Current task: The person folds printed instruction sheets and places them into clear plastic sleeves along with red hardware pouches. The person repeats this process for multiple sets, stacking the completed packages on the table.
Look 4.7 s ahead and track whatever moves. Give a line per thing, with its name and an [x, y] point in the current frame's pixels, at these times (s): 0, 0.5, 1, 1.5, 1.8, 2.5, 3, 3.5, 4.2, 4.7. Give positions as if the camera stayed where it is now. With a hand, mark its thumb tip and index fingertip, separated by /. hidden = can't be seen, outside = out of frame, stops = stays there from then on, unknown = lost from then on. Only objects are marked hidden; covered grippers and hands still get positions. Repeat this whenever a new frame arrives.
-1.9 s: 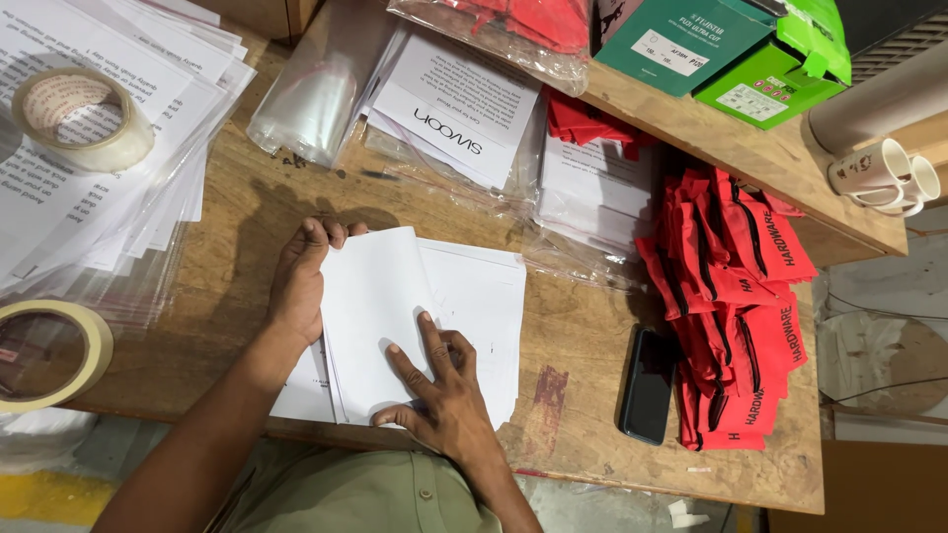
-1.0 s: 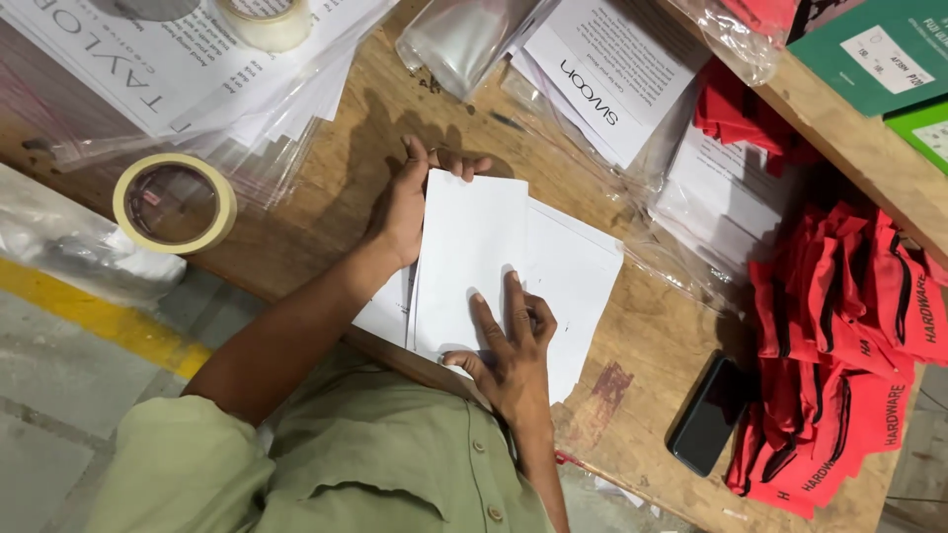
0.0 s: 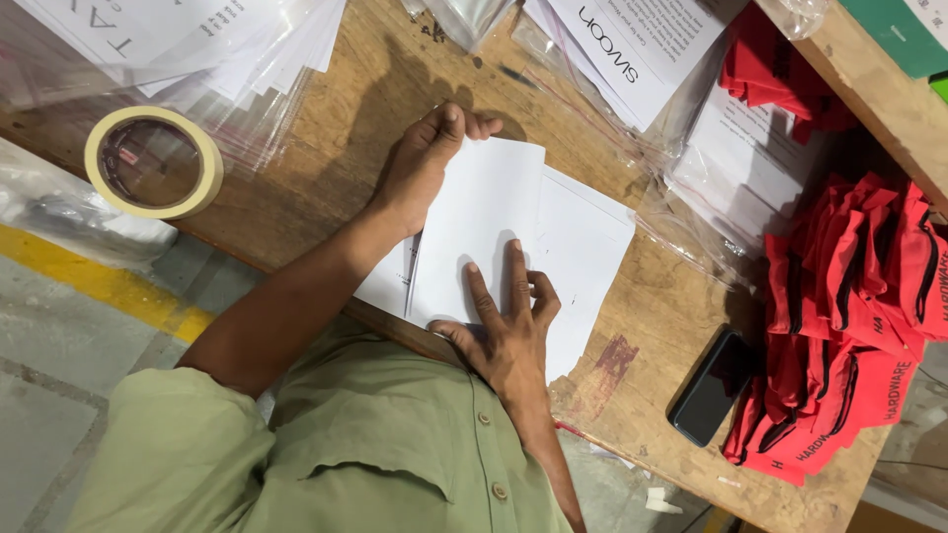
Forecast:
folded white instruction sheet: [477, 234] [477, 232] [474, 235] [490, 251] [490, 258] [487, 256] [480, 258] [480, 255] [493, 264] [542, 213]
left hand: [454, 110]/[475, 141] [457, 108]/[471, 141] [476, 124]/[490, 125] [491, 144]/[511, 132] [486, 147]/[508, 127] [475, 149]/[491, 137] [474, 153]/[490, 137] [473, 151]/[486, 135] [489, 156]/[497, 140] [521, 322]/[556, 277]
right hand: [434, 332]/[470, 272] [433, 331]/[467, 274] [434, 328]/[474, 268] [464, 255]/[531, 205] [471, 252]/[535, 205] [493, 212]/[553, 175] [498, 239]/[550, 205] [456, 331]/[501, 289] [550, 288]/[562, 267] [542, 275]/[544, 258]

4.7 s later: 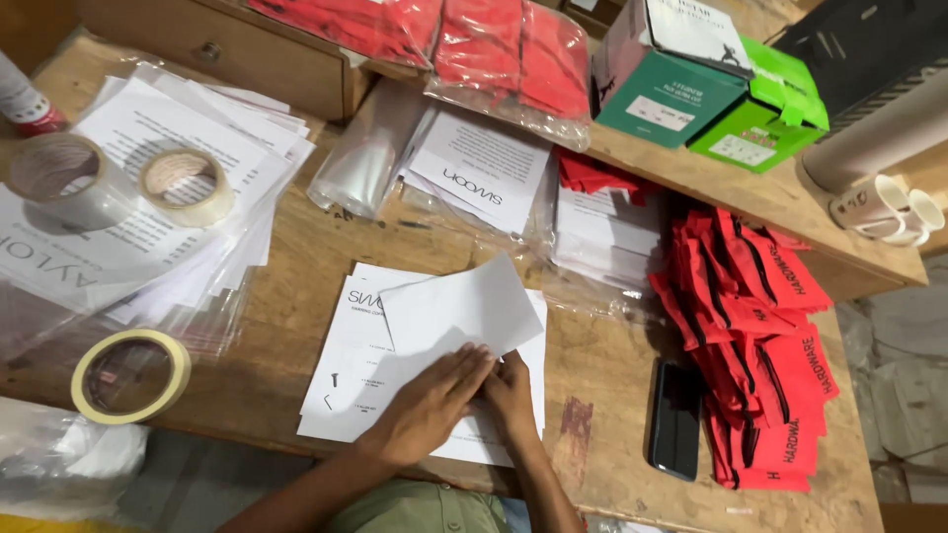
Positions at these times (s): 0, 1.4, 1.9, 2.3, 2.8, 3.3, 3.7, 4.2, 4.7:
folded white instruction sheet: [459, 314] [424, 329] [414, 332] [410, 332] [411, 331] [413, 329] [408, 326] [402, 340] [406, 342]
left hand: [474, 406]/[484, 357] [428, 405]/[422, 387] [421, 393]/[407, 390] [421, 396]/[414, 382] [425, 397]/[416, 383] [436, 386]/[443, 358] [431, 389]/[463, 346] [439, 346]/[432, 298] [402, 329]/[399, 272]
right hand: [481, 363]/[479, 349] [480, 371]/[448, 328] [460, 370]/[423, 342] [457, 373]/[419, 347] [450, 375]/[419, 346] [497, 369]/[478, 335] [483, 402]/[466, 355] [478, 397]/[472, 361] [419, 325]/[421, 307]

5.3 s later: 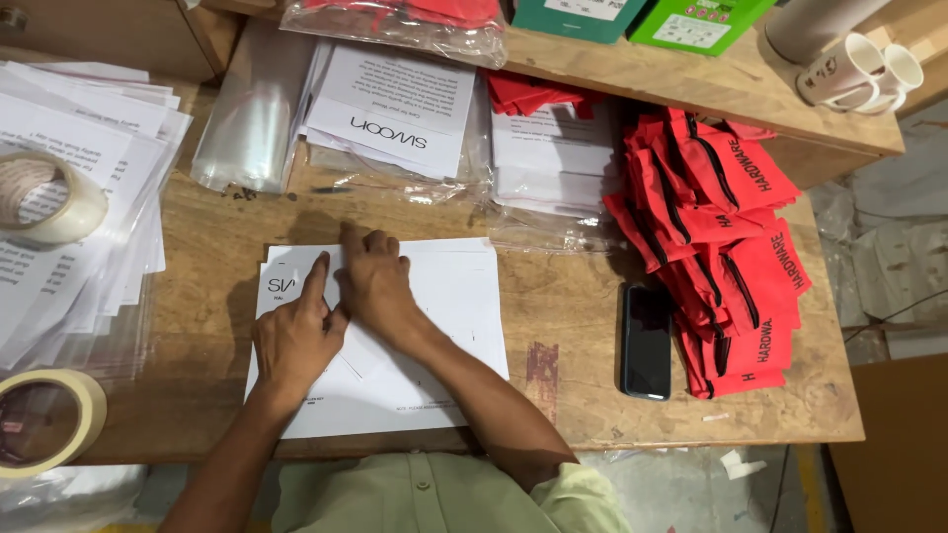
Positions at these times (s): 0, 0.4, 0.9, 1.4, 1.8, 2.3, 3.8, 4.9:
folded white instruction sheet: [360, 314] [353, 323] [343, 275] [316, 259] [290, 240] [239, 233] [452, 335] [469, 217]
red HARDWARE zip pouch: hidden hidden hidden hidden hidden [375, 291] [335, 304] [347, 299]
left hand: [337, 311]/[322, 255] [311, 296]/[303, 278] [316, 296]/[287, 251] [292, 281]/[299, 264] [276, 273]/[277, 255] [247, 283]/[238, 262] [356, 341]/[367, 328] [394, 271]/[391, 264]
right hand: [343, 280]/[346, 231] [357, 268]/[382, 287] [398, 234]/[395, 246] [512, 121]/[526, 85] [518, 93]/[526, 85] [373, 332]/[371, 320] [474, 340]/[477, 324] [449, 270]/[467, 227]

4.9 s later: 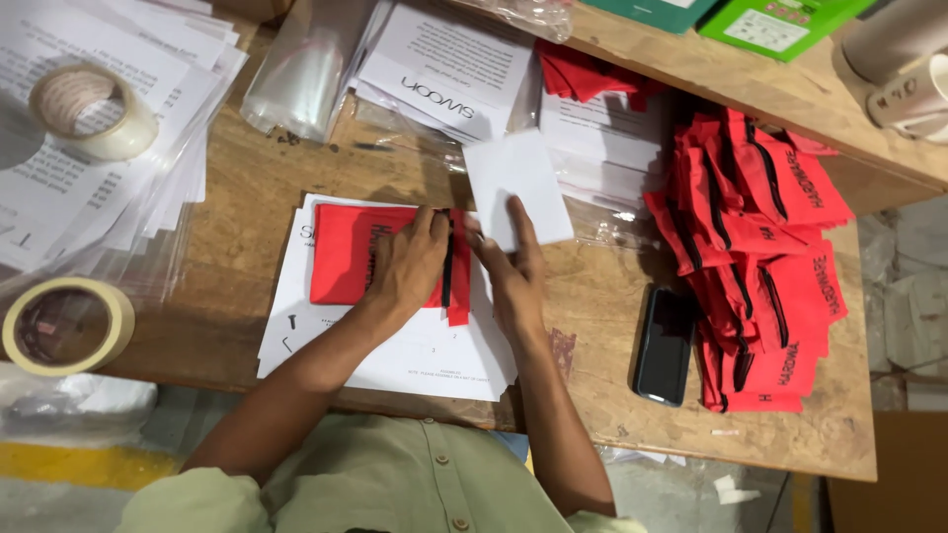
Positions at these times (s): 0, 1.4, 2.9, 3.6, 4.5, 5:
folded white instruction sheet: [517, 190] [511, 281] [480, 286] [483, 311] [489, 299] hidden
red HARDWARE zip pouch: [385, 256] [390, 252] [383, 236] [402, 232] [434, 264] [436, 288]
left hand: [434, 236]/[432, 228] [444, 267]/[430, 259] [458, 238]/[456, 229] [444, 289]/[453, 269] [468, 307]/[479, 286] [464, 326]/[478, 310]
right hand: [490, 240]/[513, 200] [499, 316]/[507, 289] [485, 337]/[472, 303] [486, 328]/[502, 292] [469, 322]/[523, 275] [484, 322]/[501, 282]

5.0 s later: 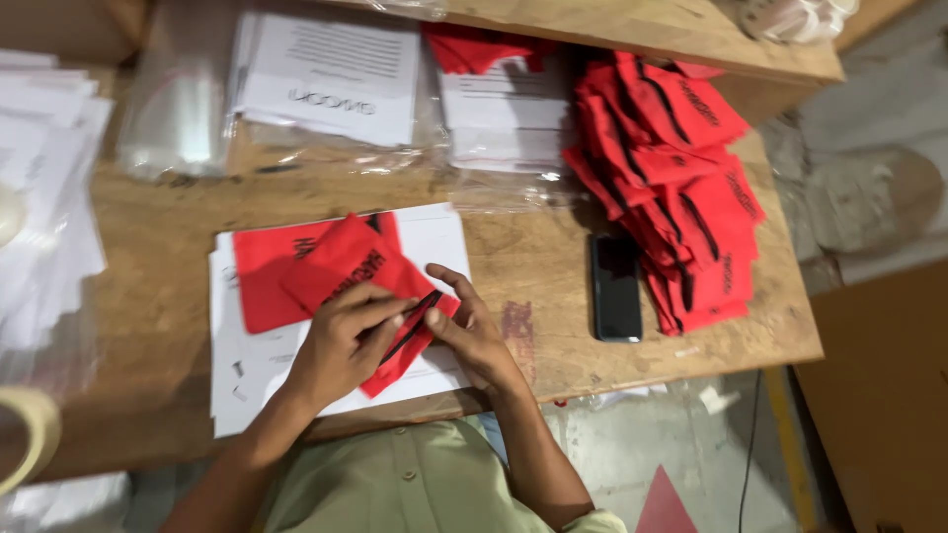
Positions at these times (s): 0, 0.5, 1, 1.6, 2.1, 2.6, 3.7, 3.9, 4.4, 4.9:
red HARDWARE zip pouch: [366, 293] [747, 141] [680, 118] [681, 103] stops
left hand: [402, 323]/[412, 303] [416, 333]/[425, 313] [410, 321]/[415, 304] [410, 327]/[413, 314] [406, 334]/[411, 321] [404, 336]/[411, 324] [404, 340]/[410, 327] [403, 340]/[409, 327] [403, 336]/[409, 324] [409, 110]/[368, 67]
right hand: [422, 312]/[431, 269] [721, 188]/[735, 173] [674, 107]/[728, 106] [472, 107]/[483, 61] [487, 75]/[484, 56] [371, 140]/[367, 95] [395, 148]/[375, 102] [419, 150]/[384, 101] [414, 142]/[384, 100] [437, 114]/[434, 67]

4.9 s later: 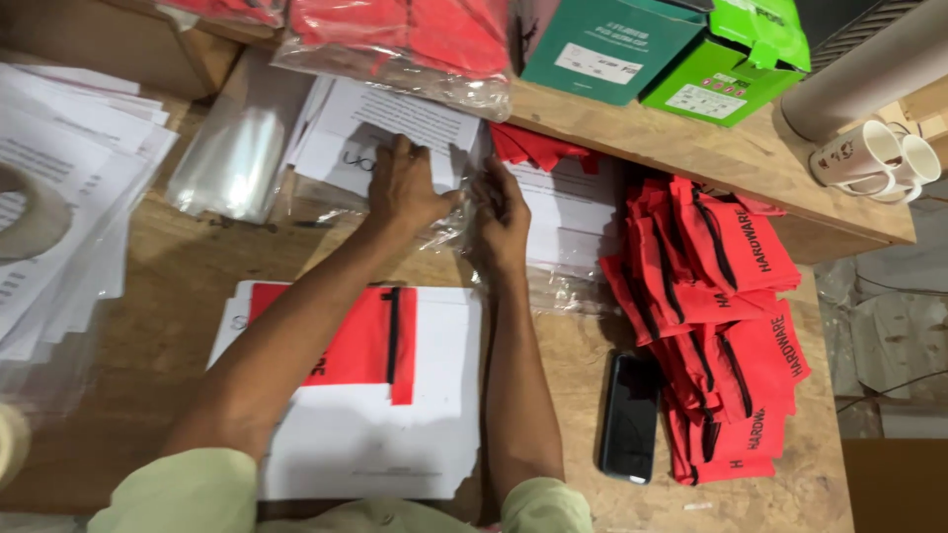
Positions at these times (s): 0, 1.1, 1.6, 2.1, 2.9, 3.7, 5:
printed Swoon care sheet: [388, 141] [388, 141] [386, 142] [383, 151] [362, 210] [353, 215] [394, 233]
left hand: [458, 195]/[429, 148] [450, 215]/[436, 176] [421, 179]/[417, 171] [415, 188]/[408, 179] [372, 310]/[399, 287] [369, 322]/[392, 290] [377, 360]/[393, 352]
right hand: [485, 203]/[492, 160] [482, 198]/[497, 154] [484, 199]/[498, 154] [481, 200]/[492, 157] [467, 296]/[473, 271] [419, 358]/[457, 321] [434, 382]/[444, 356]

